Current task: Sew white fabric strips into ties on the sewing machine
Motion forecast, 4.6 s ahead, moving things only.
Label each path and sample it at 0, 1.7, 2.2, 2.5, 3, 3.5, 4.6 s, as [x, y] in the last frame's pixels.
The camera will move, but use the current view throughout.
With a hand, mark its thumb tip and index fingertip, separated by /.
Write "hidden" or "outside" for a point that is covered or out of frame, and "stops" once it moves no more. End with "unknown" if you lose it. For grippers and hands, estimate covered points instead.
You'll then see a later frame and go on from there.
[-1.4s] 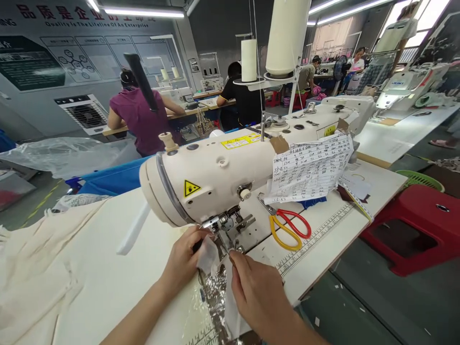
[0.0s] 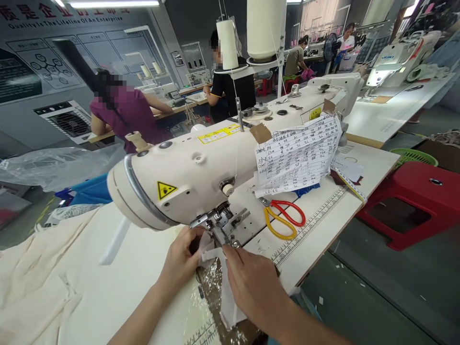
sheer white fabric piece: [221, 273] [247, 285] [243, 286] [246, 297] [235, 308] [226, 299] [199, 308]
wooden-handled awl: hidden hidden hidden hidden [254, 287] [240, 269] [176, 334]
left hand: [208, 237]/[207, 238] [209, 263]/[219, 239] [202, 256]/[217, 237] [202, 249]/[216, 234] [198, 247]/[212, 235] [199, 248]/[212, 235] [206, 239]/[213, 244]

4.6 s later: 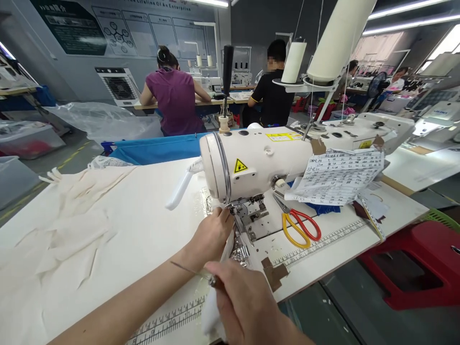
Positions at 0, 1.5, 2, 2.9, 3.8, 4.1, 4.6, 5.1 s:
sheer white fabric piece: [218, 273] [229, 248] [229, 248] [229, 249] [224, 227] [226, 237] [229, 256] [243, 278]
wooden-handled awl: [211, 280] hidden hidden hidden hidden hidden hidden [272, 287]
left hand: [227, 222]/[230, 228] [227, 217]/[229, 221] [229, 215]/[227, 220] [227, 217]/[228, 219] [217, 221]/[225, 211] unknown
right hand: [225, 287]/[207, 268] [246, 247]/[240, 232] [248, 248]/[241, 233] [246, 247]/[240, 232] [243, 245]/[242, 243] unknown

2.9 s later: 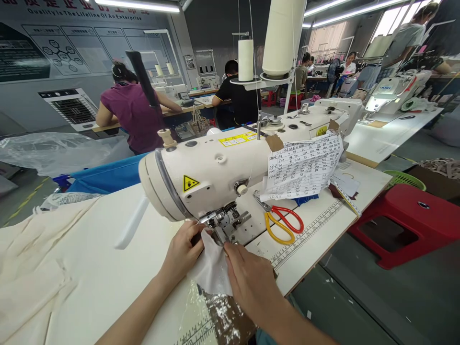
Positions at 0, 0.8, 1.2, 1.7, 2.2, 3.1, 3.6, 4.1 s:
sheer white fabric piece: [213, 266] [207, 243] [209, 254] [214, 275] [231, 296] [237, 291] [231, 281] [221, 271]
wooden-handled awl: hidden hidden hidden hidden [262, 297] [245, 279] [237, 277] [227, 265]
left hand: [207, 233]/[209, 234] [201, 236]/[207, 224] unknown
right hand: [231, 260]/[223, 244] [229, 257]/[228, 255] unknown

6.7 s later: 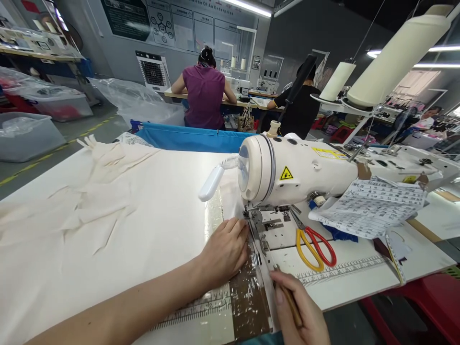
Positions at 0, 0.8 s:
right hand: [279, 287]/[270, 275] [254, 259]/[246, 246]

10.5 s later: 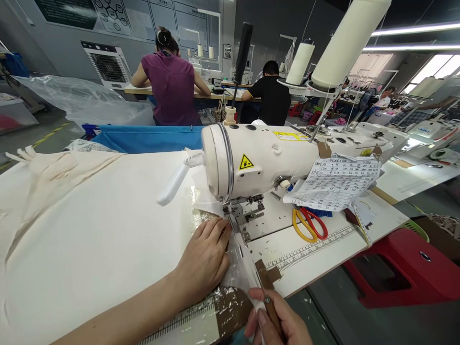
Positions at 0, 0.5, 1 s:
sheer white fabric piece: [237, 266] [243, 263] [221, 249]
left hand: [225, 247]/[234, 228] [220, 236]/[230, 223] [220, 218]/[223, 219]

